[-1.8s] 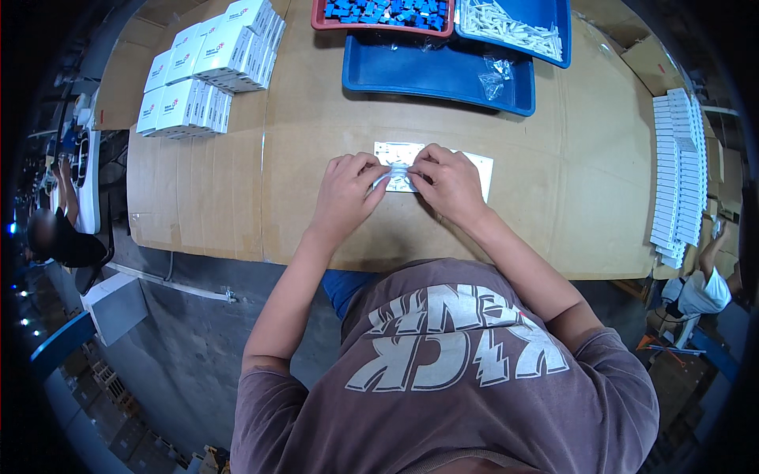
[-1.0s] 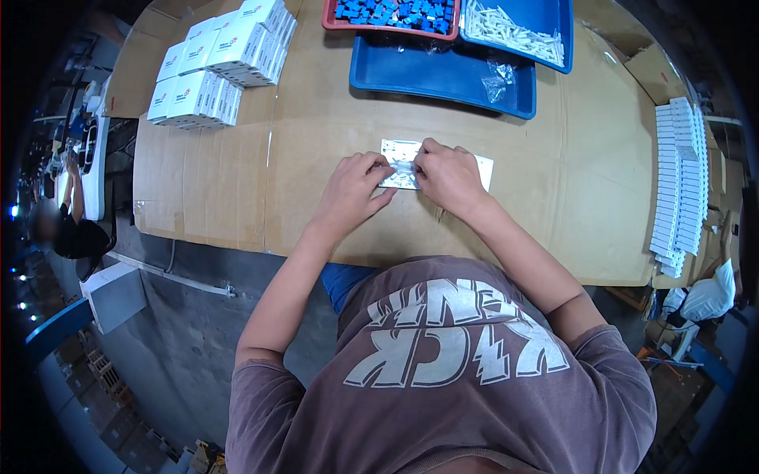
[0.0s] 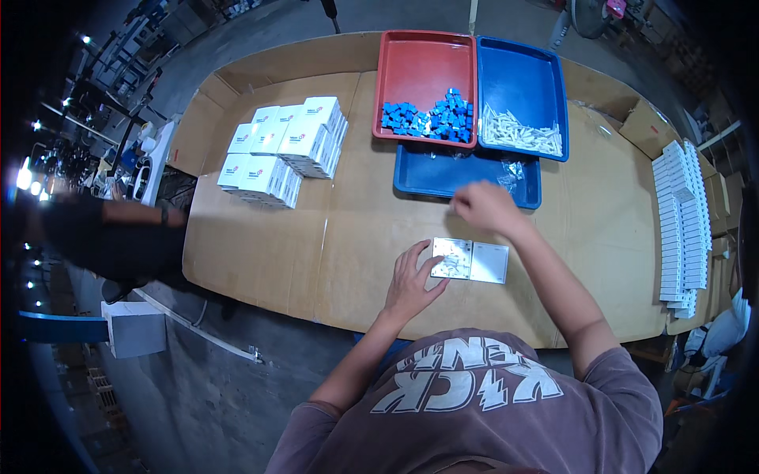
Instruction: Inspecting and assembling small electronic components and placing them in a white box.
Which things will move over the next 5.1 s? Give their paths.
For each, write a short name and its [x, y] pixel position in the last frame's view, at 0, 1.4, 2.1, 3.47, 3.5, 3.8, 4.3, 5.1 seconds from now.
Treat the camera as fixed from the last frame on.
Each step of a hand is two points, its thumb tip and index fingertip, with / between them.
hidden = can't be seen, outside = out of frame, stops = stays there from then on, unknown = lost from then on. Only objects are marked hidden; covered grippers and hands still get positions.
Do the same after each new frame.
white plastic box base: [452, 258] [439, 252] [430, 252] [418, 241] [418, 240] [418, 240] [434, 239] [463, 236]
white plastic box lid: [489, 263] [489, 263] [489, 263] [489, 263] [489, 263] [489, 263] [488, 262] [507, 257]
small blue connector: hidden [466, 232] [443, 244] [443, 247] [443, 247] [439, 242] [436, 235] [448, 230]
left hand: [445, 281]/[441, 261] [449, 282]/[434, 238] [450, 282]/[435, 239] [448, 282]/[435, 239] [448, 283]/[435, 239] [447, 282]/[433, 240] [461, 276]/[433, 238] [451, 282]/[419, 232]
right hand: [457, 206]/[461, 207] [466, 242]/[464, 225] [448, 253]/[444, 235] [450, 255]/[448, 244] [450, 256]/[447, 244] [444, 264]/[442, 246] [495, 287]/[492, 254] [515, 251]/[516, 237]

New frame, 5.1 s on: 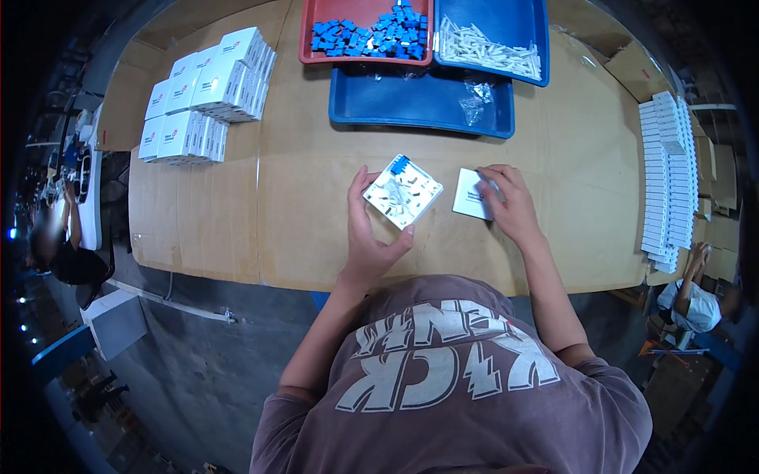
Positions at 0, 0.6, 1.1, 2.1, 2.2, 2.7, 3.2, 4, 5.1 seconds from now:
white plastic box base: [403, 192] [440, 223] [423, 215] [428, 213] [431, 211] [432, 212] [435, 217] [433, 217] [411, 223]
white plastic box lid: [476, 194] [500, 178] [447, 176] [424, 194] [422, 196] [421, 200] [421, 205] [417, 206] [405, 221]
small blue connector: [400, 165] [467, 213] [450, 228] [455, 223] [456, 221] [455, 225] [458, 231] [456, 227] hidden
small clear parts bag: [398, 196] [437, 213] [423, 205] [425, 203] [427, 202] [428, 204] [433, 209] hidden hidden
left hand: [407, 226]/[364, 170] [405, 230]/[424, 179] [374, 183]/[437, 183] [383, 183]/[437, 178] [382, 183]/[436, 178] [388, 183]/[440, 175] [396, 182]/[445, 185] [395, 184]/[442, 185] [372, 189]/[419, 181]
right hand: [485, 186]/[486, 169] [501, 179]/[500, 138] [464, 162]/[427, 141] [440, 195]/[413, 173] [438, 196]/[413, 177] [439, 191]/[415, 180] [437, 198]/[414, 189] [426, 197]/[409, 194] [414, 228]/[391, 194]

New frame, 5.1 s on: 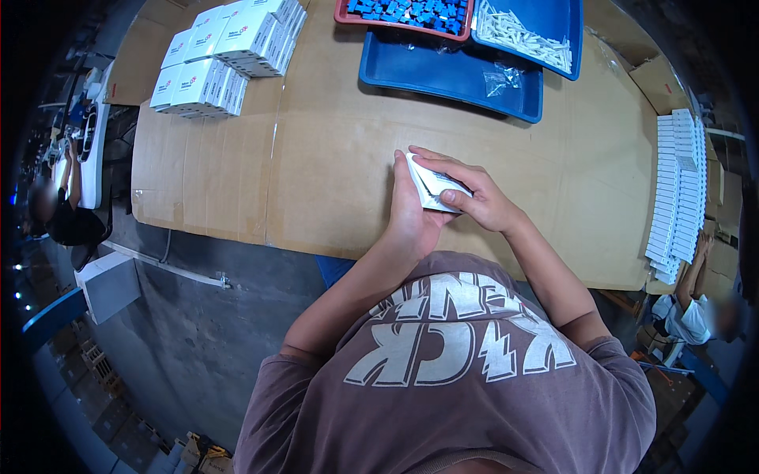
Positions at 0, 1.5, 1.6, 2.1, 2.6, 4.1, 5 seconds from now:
white plastic box base: [434, 193] [441, 179] [441, 177] [436, 175] [438, 167] [447, 172] [454, 166]
left hand: [397, 154]/[443, 153] [442, 194]/[442, 157] [441, 194]/[443, 159] [434, 189]/[428, 145] [437, 183]/[432, 160] [448, 194]/[441, 157] [447, 188]/[436, 154]
right hand: [439, 197]/[418, 161] [459, 179]/[448, 148] [457, 179]/[448, 148] [445, 192]/[444, 167] [449, 190]/[455, 166] [456, 194]/[452, 164] [459, 195]/[461, 161]

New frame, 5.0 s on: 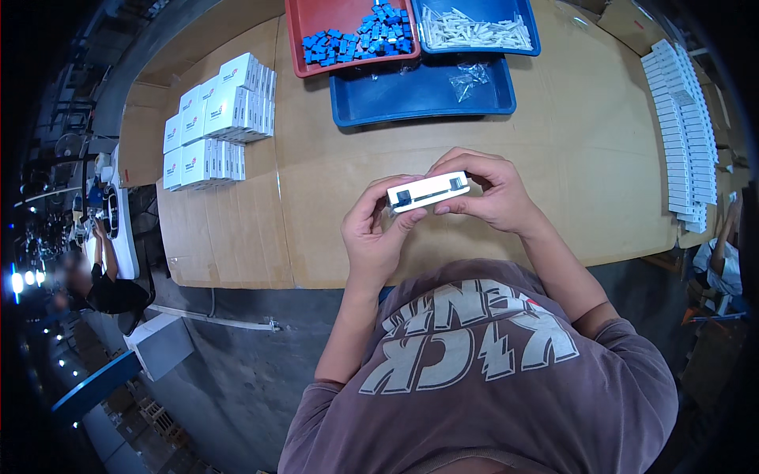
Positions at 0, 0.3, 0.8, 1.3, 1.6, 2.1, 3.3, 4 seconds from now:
small blue connector: [403, 197] [403, 199] [398, 196] [409, 179] [440, 182] [401, 181] [401, 200] [401, 201]
left hand: [425, 211]/[408, 181] [420, 211]/[407, 184] [418, 209]/[404, 182] [413, 212]/[394, 180] [422, 208]/[415, 187] [414, 207]/[392, 173] [423, 212]/[404, 183] [418, 211]/[404, 186]
right hand: [438, 214]/[431, 182] [437, 215]/[430, 184] [435, 211]/[429, 184] [439, 205]/[430, 169] [431, 208]/[426, 178] [446, 203]/[439, 166] [447, 208]/[439, 181] [444, 212]/[435, 179]

